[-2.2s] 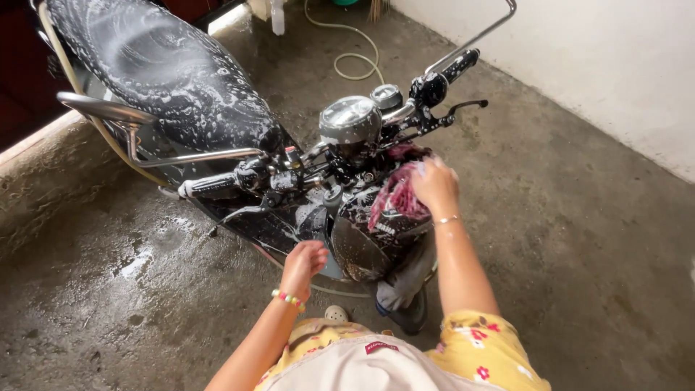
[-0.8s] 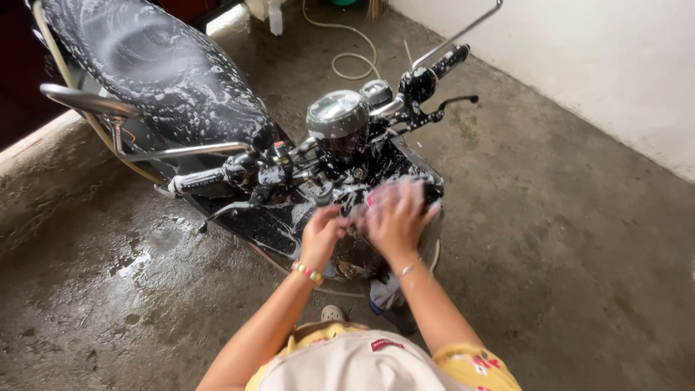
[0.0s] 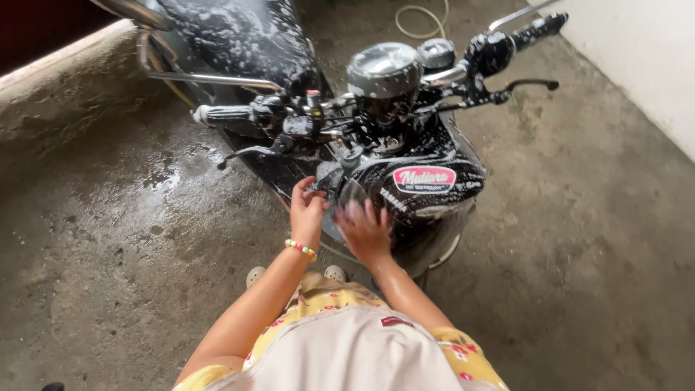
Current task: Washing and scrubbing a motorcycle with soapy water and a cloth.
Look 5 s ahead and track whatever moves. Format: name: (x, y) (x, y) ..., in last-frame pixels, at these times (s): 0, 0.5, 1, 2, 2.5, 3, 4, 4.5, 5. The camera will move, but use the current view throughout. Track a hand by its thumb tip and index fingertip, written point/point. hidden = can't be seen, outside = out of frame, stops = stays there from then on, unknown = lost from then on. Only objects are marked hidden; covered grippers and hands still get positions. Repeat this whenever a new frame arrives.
pink patterned cloth: (354, 209) (351, 172) (446, 156) (497, 174) (518, 156) (478, 118) (465, 210) (418, 222) (354, 185)
left hand: (319, 197)/(313, 178) (297, 215)/(293, 203) (261, 222)/(262, 210) (383, 201)/(386, 196) (478, 156)/(481, 134) (485, 181)/(475, 139) (463, 195)/(473, 158) (334, 201)/(334, 191) (362, 185)/(363, 183)
right hand: (339, 223)/(340, 206) (337, 178)/(332, 159) (464, 135)/(467, 124) (485, 176)/(504, 169) (519, 162)/(513, 148) (478, 118)/(467, 113) (460, 200)/(463, 191) (411, 215)/(414, 212) (430, 189)/(438, 168)

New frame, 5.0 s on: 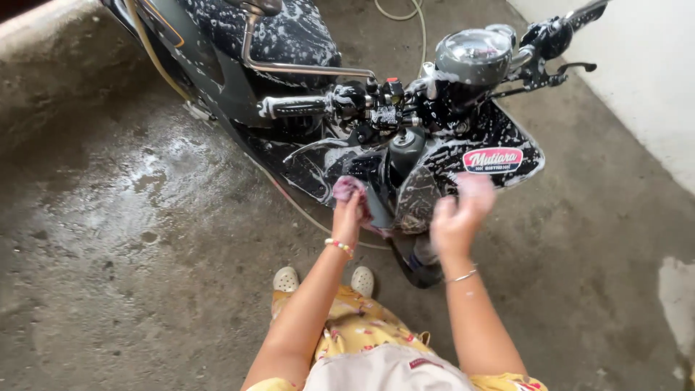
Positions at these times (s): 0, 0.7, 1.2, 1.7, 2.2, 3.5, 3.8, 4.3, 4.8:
pink patterned cloth: (350, 192) (390, 174) (386, 188) (382, 201) (453, 273) (440, 296) (371, 279) (382, 260) (373, 232)
left hand: (359, 193)/(358, 189) (392, 184)/(398, 172) (379, 160)/(376, 153) (383, 209)/(382, 207) (453, 283)/(454, 282) (296, 331)/(298, 323) (280, 343)/(283, 333) (257, 349)/(260, 339) (200, 322)/(202, 313)
right hand: (447, 199)/(457, 176) (505, 136)/(520, 122) (500, 138)/(515, 123) (518, 159)/(532, 144) (502, 274)/(483, 265) (431, 303)/(431, 296) (375, 289)/(374, 292) (382, 279)/(380, 269) (383, 250)/(379, 236)

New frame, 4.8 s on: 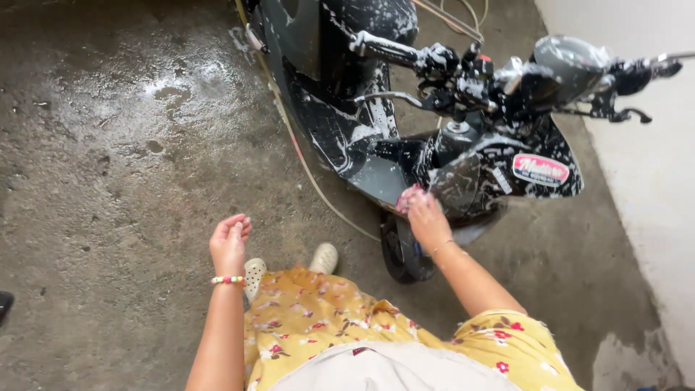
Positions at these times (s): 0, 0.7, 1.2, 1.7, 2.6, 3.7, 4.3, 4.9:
pink patterned cloth: (410, 199) (368, 192) (367, 200) (314, 106) outside outside outside outside
left hand: (239, 222)/(242, 216) (221, 209)/(221, 202) (196, 190)/(199, 184) (6, 116)/(15, 109) outside outside outside outside
right hand: (414, 217)/(413, 205) (366, 194)/(361, 186) (367, 207)/(356, 205) (324, 79)/(322, 83) outside outside outside outside

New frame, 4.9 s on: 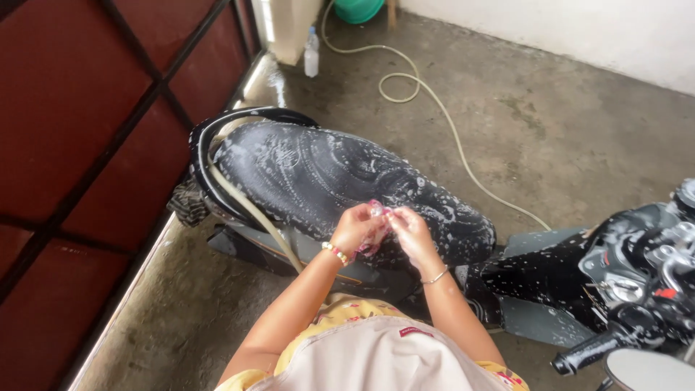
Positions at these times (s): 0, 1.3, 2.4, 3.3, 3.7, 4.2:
pink patterned cloth: (376, 223) (344, 204) (261, 138) (427, 190) (324, 144) (490, 231)
left hand: (382, 218)/(382, 218) (293, 212)/(283, 204) (302, 195)/(260, 172) (307, 201)/(260, 175) (303, 199)/(254, 172) (300, 193)/(252, 165)
right hand: (389, 216)/(386, 215) (375, 204)/(394, 186) (238, 135)/(227, 133) (416, 171)/(410, 186) (308, 136)/(306, 132) (468, 215)/(468, 207)

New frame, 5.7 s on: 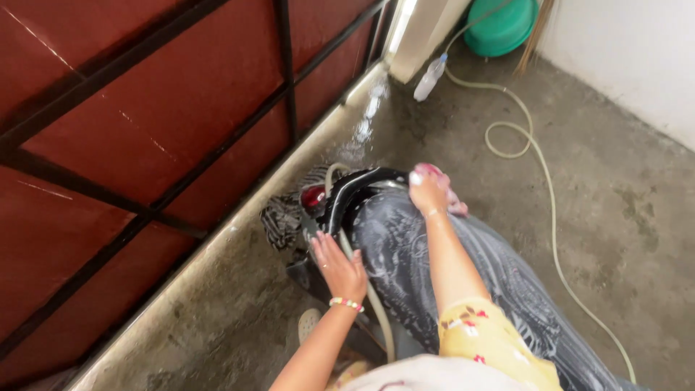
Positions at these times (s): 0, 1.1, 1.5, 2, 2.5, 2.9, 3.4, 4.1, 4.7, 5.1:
pink patterned cloth: (439, 187) (339, 237) (365, 289) (540, 328) (509, 304) (351, 260) (290, 197) (336, 261) (354, 282) (400, 332)
left hand: (357, 249)/(326, 234) (290, 258)/(267, 258) (281, 291)/(261, 289) (290, 327)/(282, 322) (254, 278)/(252, 274) (320, 283)/(313, 254) (297, 203)/(296, 198) (356, 280)/(354, 280) (374, 296)/(370, 287) (412, 352)/(408, 340)
right hand: (410, 176)/(413, 167) (333, 257)/(327, 249) (376, 327)/(371, 325) (559, 313)/(549, 302) (487, 268)/(497, 268) (355, 243)/(347, 239) (445, 240)/(464, 231) (461, 250)/(477, 238) (454, 282)/(472, 265) outside

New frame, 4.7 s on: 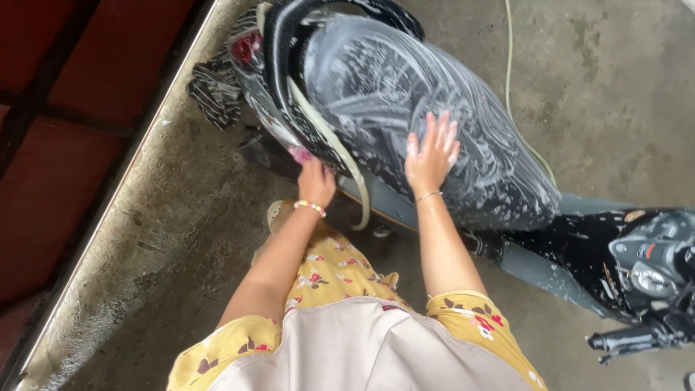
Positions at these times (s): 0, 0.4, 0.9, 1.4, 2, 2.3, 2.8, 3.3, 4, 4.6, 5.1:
pink patterned cloth: (302, 156) (359, 198) (421, 227) (411, 128) (512, 163) (518, 169) (567, 186) (466, 172) (455, 230) (465, 98) (566, 208)
left hand: (327, 168)/(322, 160) (373, 213)/(368, 203) (443, 238)/(442, 233) (439, 160)/(430, 146) (512, 193)/(526, 185) (510, 191)/(523, 179) (560, 208)/(575, 195) (454, 190)/(464, 175) (441, 233)/(447, 230) (465, 124)/(468, 100) (557, 221)/(569, 211)
right hand: (412, 135)/(431, 112) (476, 247)/(490, 237) (519, 329)/(527, 323) (524, 292)/(532, 284) (628, 364)/(610, 354) outside/(676, 383) outside (580, 286)/(583, 280) (522, 237)/(523, 229) (532, 252)/(532, 250) (552, 300)/(552, 295)

